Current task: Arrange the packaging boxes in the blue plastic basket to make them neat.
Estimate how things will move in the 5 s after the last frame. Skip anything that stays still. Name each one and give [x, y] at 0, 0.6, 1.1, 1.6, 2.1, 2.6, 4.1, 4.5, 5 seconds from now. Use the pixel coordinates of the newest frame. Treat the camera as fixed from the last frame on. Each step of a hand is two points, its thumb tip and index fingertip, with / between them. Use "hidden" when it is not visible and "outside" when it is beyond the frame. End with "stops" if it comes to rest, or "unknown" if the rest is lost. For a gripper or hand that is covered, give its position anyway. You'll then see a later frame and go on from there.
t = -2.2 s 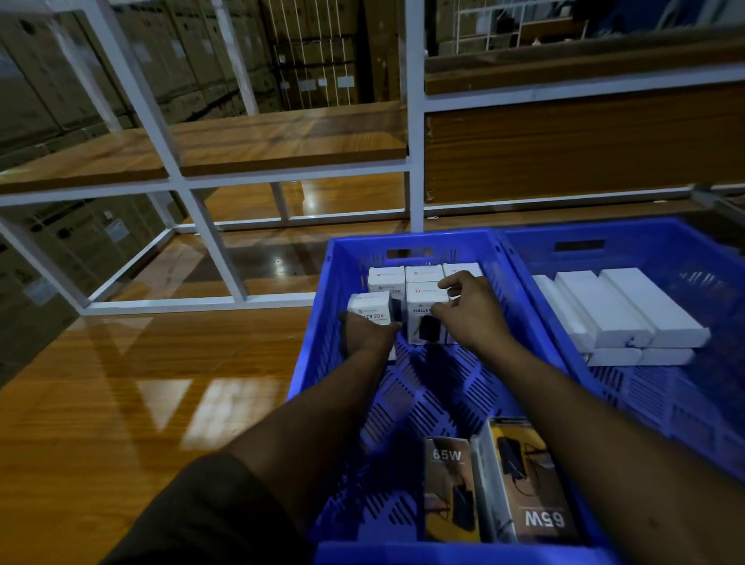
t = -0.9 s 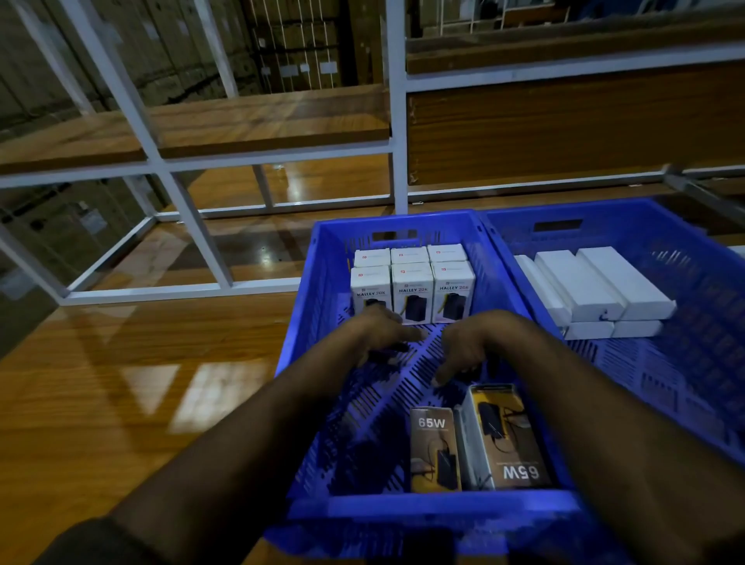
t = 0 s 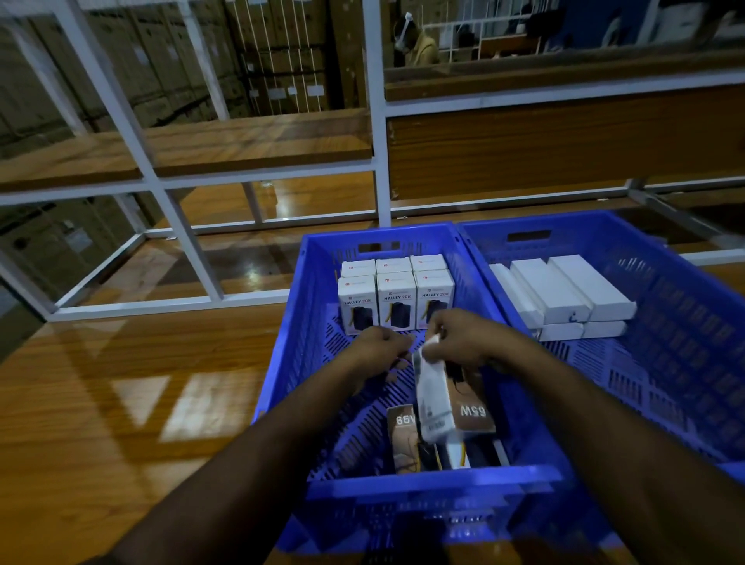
white Halley 20K box with brown 65W side: [452, 394] [407, 303] [401, 296] [400, 281] [383, 286] [384, 302] [361, 284] [377, 307] [421, 324]
left hand: [412, 331]/[413, 350] [387, 288]/[399, 298] [376, 289]/[416, 311] [357, 266]/[382, 281] [353, 275]/[350, 292] [361, 275]/[369, 293] [324, 274]/[369, 275] [387, 292]/[371, 301] [457, 313]/[388, 311]
right hand: [422, 348]/[426, 338] [427, 253]/[410, 267] [431, 240]/[403, 264] [427, 266]/[407, 291] [411, 274]/[391, 296] [390, 279]/[376, 314] [391, 274]/[394, 286] [400, 301]/[405, 295] [476, 260]/[467, 272]

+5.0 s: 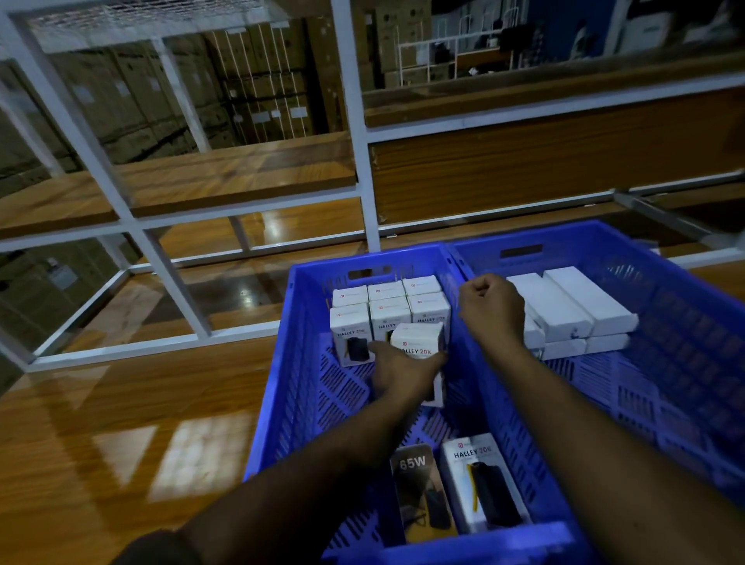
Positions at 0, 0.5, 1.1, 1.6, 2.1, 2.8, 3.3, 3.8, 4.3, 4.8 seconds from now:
white Halley 20K box with brown 65W side: [419, 359] [440, 327] [412, 360] stops
white Halley 20K box with brown 65W side: [421, 493] [421, 493] [421, 493] [421, 493] [385, 428] [390, 331] [404, 341] [398, 339] [399, 334] [394, 349]
left hand: [456, 343]/[384, 342] [430, 352]/[404, 340] [425, 358]/[421, 355] [371, 353]/[364, 354] [374, 348]/[370, 360] [367, 320]/[394, 336] [360, 307]/[394, 330] [379, 314]/[395, 319] [381, 324]/[406, 332] [366, 339]/[391, 332]
right hand: [470, 285]/[463, 299] [469, 285]/[463, 295] [445, 293]/[445, 306] [381, 453]/[414, 450] [373, 385]/[399, 396] [420, 280]/[401, 301] [397, 295]/[408, 303] [417, 275]/[401, 300] [414, 291]/[401, 312] [403, 309]/[393, 300]

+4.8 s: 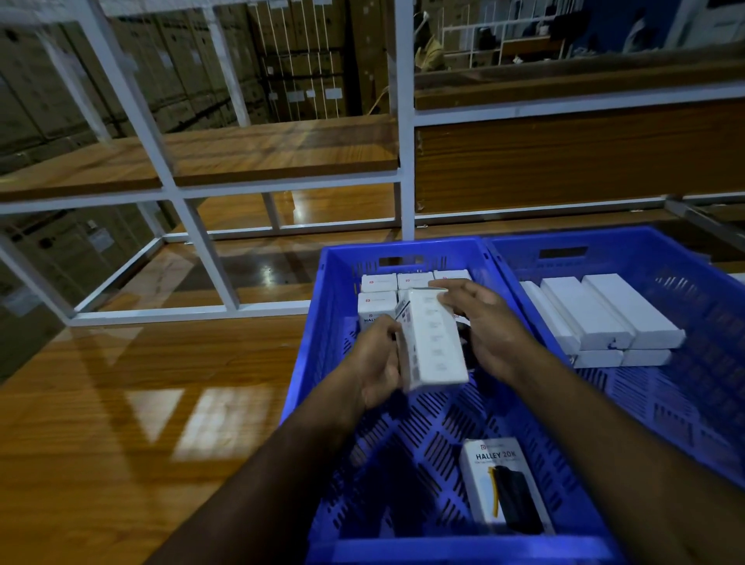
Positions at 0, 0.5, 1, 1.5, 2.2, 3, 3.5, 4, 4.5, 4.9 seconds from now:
white Halley 20K box with brown 65W side: [431, 340] [398, 322] [404, 337] [409, 336] [406, 321] [406, 347] [430, 329] [435, 329] [426, 343] [426, 343]
left hand: [398, 328]/[423, 323] [378, 309]/[400, 298] [377, 311]/[406, 308] [404, 286]/[425, 302] [395, 283]/[410, 297] [441, 344]/[398, 344] [442, 344]/[402, 340] [438, 352]/[414, 349] [434, 371]/[415, 381] [428, 387]/[406, 392]
right hand: [439, 301]/[429, 290] [415, 336]/[411, 279] [412, 314]/[416, 282] [413, 308]/[412, 292] [409, 318]/[420, 301] [461, 303]/[463, 297] [461, 304]/[457, 302] [436, 347]/[455, 334] unknown

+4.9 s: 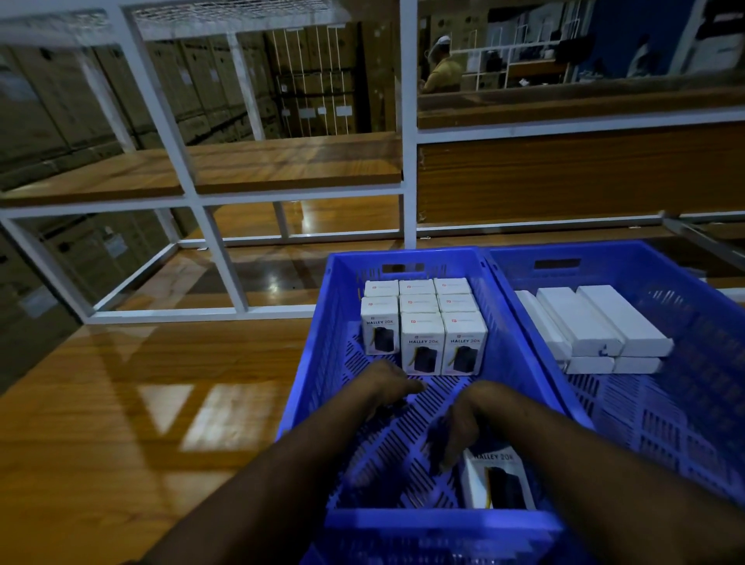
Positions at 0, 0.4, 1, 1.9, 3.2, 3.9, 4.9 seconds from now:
white Halley 20K box with brown 65W side: [497, 482] [489, 473] [427, 354] [425, 318] [449, 306] [391, 322] [381, 332]
left hand: [424, 385]/[404, 388] [428, 379]/[415, 388] [412, 326]/[408, 342] [395, 297]/[440, 336] [449, 350]/[425, 297] [421, 341]/[376, 328] [397, 365]/[362, 350]

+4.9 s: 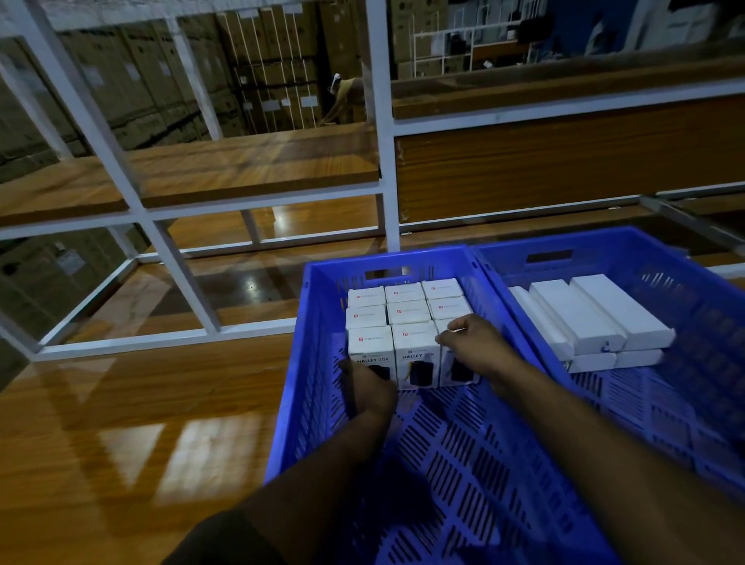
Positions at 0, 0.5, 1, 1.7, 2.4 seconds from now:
left hand: [391, 382]/[351, 368] [352, 354]/[320, 345] [376, 321]/[347, 315] [398, 322]/[387, 298] [402, 310]/[386, 290]
right hand: [435, 334]/[445, 326] [428, 348]/[440, 318] [410, 324]/[434, 298] [407, 319]/[422, 294] [409, 308]/[426, 283]

